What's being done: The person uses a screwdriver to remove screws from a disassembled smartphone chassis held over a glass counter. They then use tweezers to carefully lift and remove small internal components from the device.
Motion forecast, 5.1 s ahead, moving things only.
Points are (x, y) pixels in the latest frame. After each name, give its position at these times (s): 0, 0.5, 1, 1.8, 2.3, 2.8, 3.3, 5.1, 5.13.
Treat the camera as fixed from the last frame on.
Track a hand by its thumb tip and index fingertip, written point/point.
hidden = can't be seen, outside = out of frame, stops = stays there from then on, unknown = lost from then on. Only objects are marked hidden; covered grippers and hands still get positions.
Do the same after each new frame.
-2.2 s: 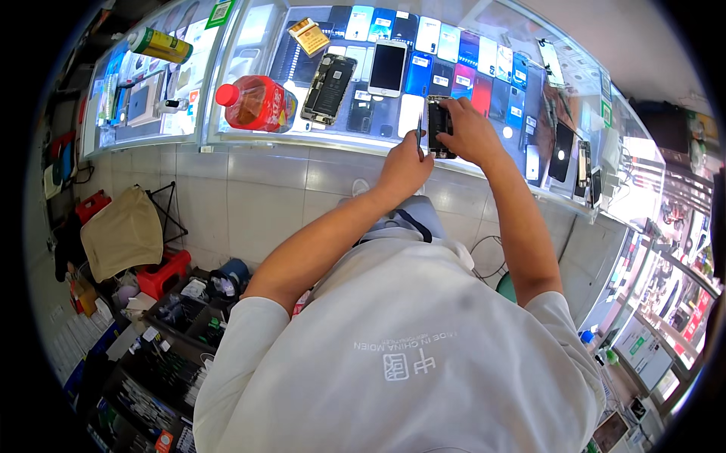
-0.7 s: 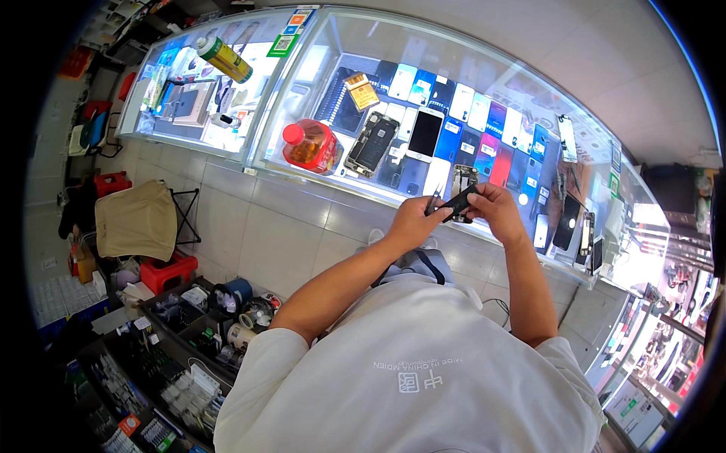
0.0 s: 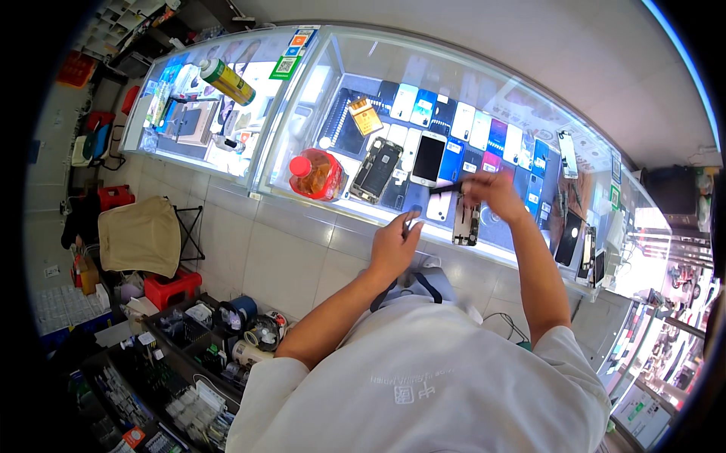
opened smartphone chassis: (466, 219) (466, 219) (472, 207) (465, 214) (485, 217) (494, 217) (491, 215) (502, 218) (502, 218)
black phone battery: (447, 188) (423, 108) stops
black tweezers: (408, 223) (403, 243) (473, 215) (577, 216) (579, 214) (581, 213) (581, 213) hidden hidden
gray precision screwdriver: hidden hidden hidden (558, 207) (537, 215) (510, 226) (508, 216) hidden hidden
left hand: (420, 225)/(416, 220) (412, 247)/(412, 244) (471, 226)/(463, 228) (452, 244)/(458, 201) (475, 249)/(481, 209) (483, 237)/(482, 234) (486, 236)/(481, 234) (494, 235)/(498, 223) (494, 235)/(498, 223)
right hand: (464, 186)/(460, 184) (461, 122)/(444, 106) (457, 244)/(456, 235) (564, 218)/(563, 213) (555, 193)/(557, 189) (511, 227)/(509, 216) (504, 215)/(509, 189) (516, 180)/(512, 170) (516, 181)/(512, 171)

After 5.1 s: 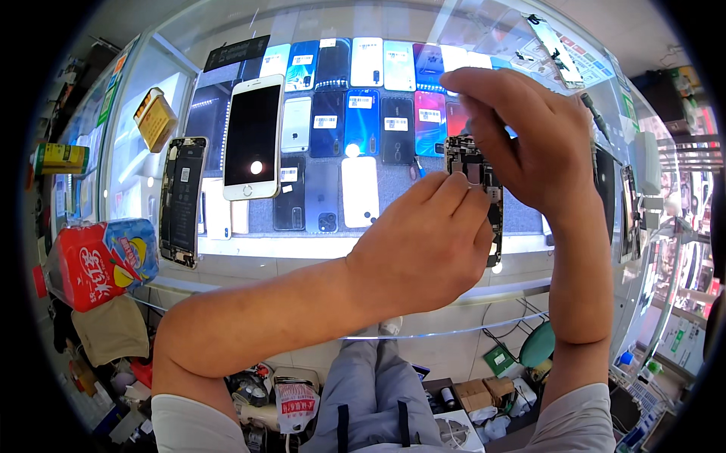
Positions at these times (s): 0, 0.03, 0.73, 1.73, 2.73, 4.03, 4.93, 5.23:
gray precision screwdriver: hidden hidden (493, 116) (520, 109) (514, 109) hidden (515, 109) (523, 108)
left hand: (465, 244)/(468, 216) (465, 243)/(467, 217) (468, 232)/(468, 217) (434, 142)/(437, 132) (440, 180)/(449, 163) (447, 218)/(462, 199) (457, 186)/(470, 172) (447, 133)/(455, 113)
right hand: (480, 102)/(459, 76) (480, 105)/(459, 77) (489, 113)/(484, 81) (525, 80)/(514, 62) (506, 91)/(501, 76) (487, 102)/(473, 75) (496, 96)/(500, 68) (516, 81)/(515, 65)

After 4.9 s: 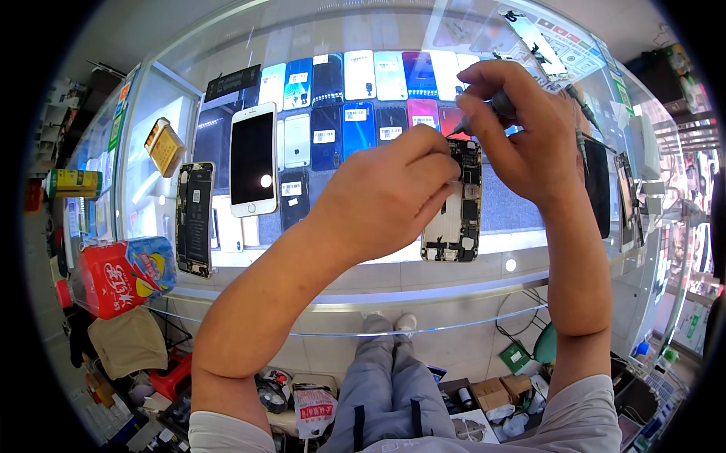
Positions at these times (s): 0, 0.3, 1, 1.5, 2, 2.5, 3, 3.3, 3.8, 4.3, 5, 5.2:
gray precision screwdriver: (485, 112) (494, 110) (490, 94) (489, 101) (476, 118) (456, 121) (461, 119) (466, 116) (490, 102) (494, 88) (471, 120) (469, 122)
left hand: (441, 190)/(451, 177) (427, 142)/(431, 122) (376, 58)/(367, 54) (373, 91)/(369, 85) (440, 213)/(441, 204) (452, 234)/(446, 228) (455, 231)/(447, 227) (453, 223)/(446, 219) (427, 141)/(432, 123) (362, 66)/(357, 59) (390, 111)/(390, 101) (421, 188)/(424, 180)
right hand: (467, 102)/(467, 75) (483, 86)/(482, 70) (491, 69)/(483, 60) (483, 76)/(479, 67) (461, 98)/(464, 85) (454, 118)/(426, 92) (461, 124)/(444, 91) (455, 98)/(454, 79) (487, 74)/(479, 66) (497, 60)/(489, 52) (461, 98)/(458, 83) (461, 99)/(457, 85)

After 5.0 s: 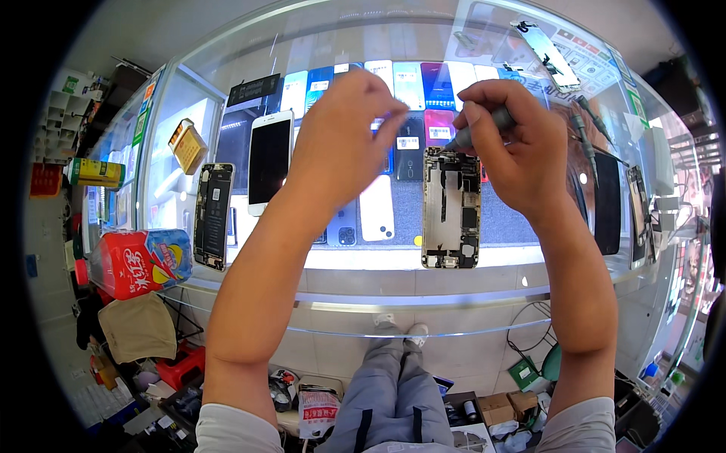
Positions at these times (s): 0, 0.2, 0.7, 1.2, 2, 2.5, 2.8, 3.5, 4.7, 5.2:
gray precision screwdriver: (475, 131) (473, 133) (465, 136) (471, 131) (482, 122) (504, 90) (494, 97) (468, 134) hidden hidden
left hand: (400, 122)/(400, 112) (428, 198)/(431, 189) (431, 201)/(431, 190) (432, 200)/(429, 189) (417, 166)/(414, 152) (384, 85)/(379, 83) (406, 104)/(403, 96) (418, 169)/(414, 164) (436, 248)/(428, 243) (435, 242)/(431, 237)
right hand: (465, 110)/(462, 95) (465, 111)/(462, 97) (452, 125)/(446, 104) (446, 139)/(419, 105) (472, 103)/(469, 82) (505, 68)/(499, 55) (494, 72)/(489, 59) (461, 117)/(457, 98) (446, 127)/(433, 108) (451, 138)/(421, 112)

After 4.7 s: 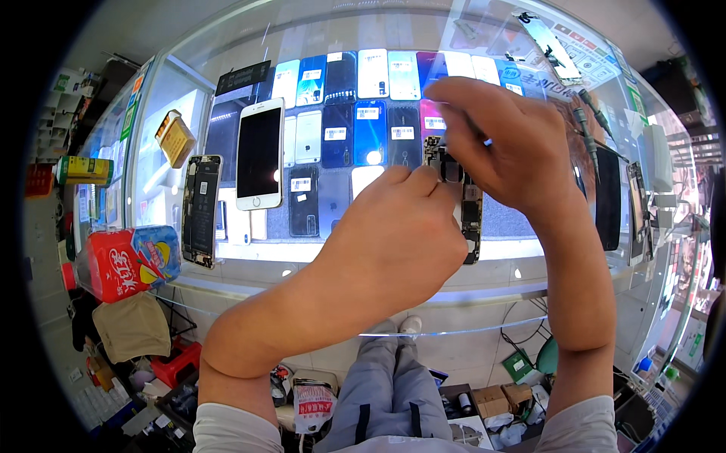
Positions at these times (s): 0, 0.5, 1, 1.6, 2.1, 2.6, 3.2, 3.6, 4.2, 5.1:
gray precision screwdriver: hidden hidden (453, 124) (498, 105) (501, 90) (489, 112) (488, 120) (486, 124) (486, 125) (480, 124)
left hand: (435, 242)/(426, 237) (434, 236)/(430, 230) (436, 232)/(432, 232) (428, 153)/(429, 125) (423, 93)/(416, 85) (421, 97)/(419, 90) (427, 213)/(438, 207) (428, 212)/(437, 206) (430, 210)/(440, 206) (435, 209)/(440, 202)
right hand: (448, 116)/(435, 95) (454, 128)/(422, 99) (443, 129)/(432, 97) (495, 75)/(485, 64) (504, 60)/(495, 53) (479, 85)/(474, 77) (474, 101)/(472, 85) (470, 105)/(469, 90) (471, 104)/(469, 89) (453, 123)/(454, 98)

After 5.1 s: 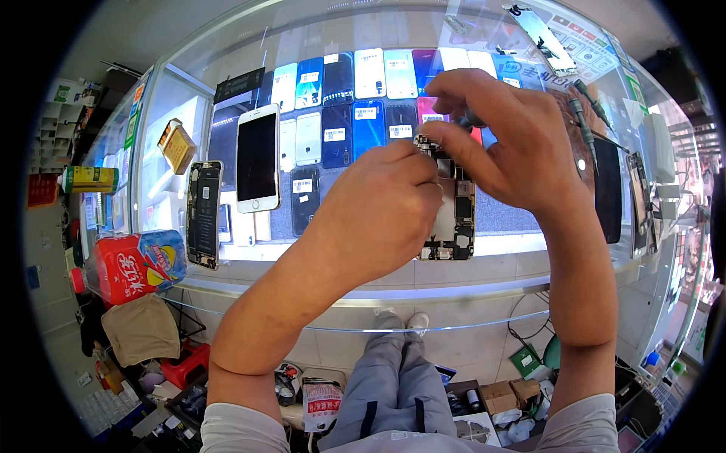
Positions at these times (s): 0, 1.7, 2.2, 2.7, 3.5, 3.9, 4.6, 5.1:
gray precision screwdriver: (467, 120) (510, 89) (512, 88) (508, 87) (491, 101) (470, 114) (453, 125) (449, 112)
small metal phone bracket: hidden hidden hidden (430, 140) (393, 52) (393, 60) stops
left hand: (430, 206)/(434, 199) (417, 130)/(425, 117) (411, 169)/(424, 150) (411, 157)/(421, 144) (381, 51)/(379, 48) (428, 221)/(437, 201) (442, 222)/(432, 213) (447, 222)/(436, 211)
right hand: (440, 121)/(440, 96) (515, 57)/(503, 44) (516, 54)/(505, 45) (515, 53)/(504, 44) (489, 67)/(480, 58) (457, 95)/(451, 81) (444, 125)/(426, 101) (435, 124)/(427, 90)

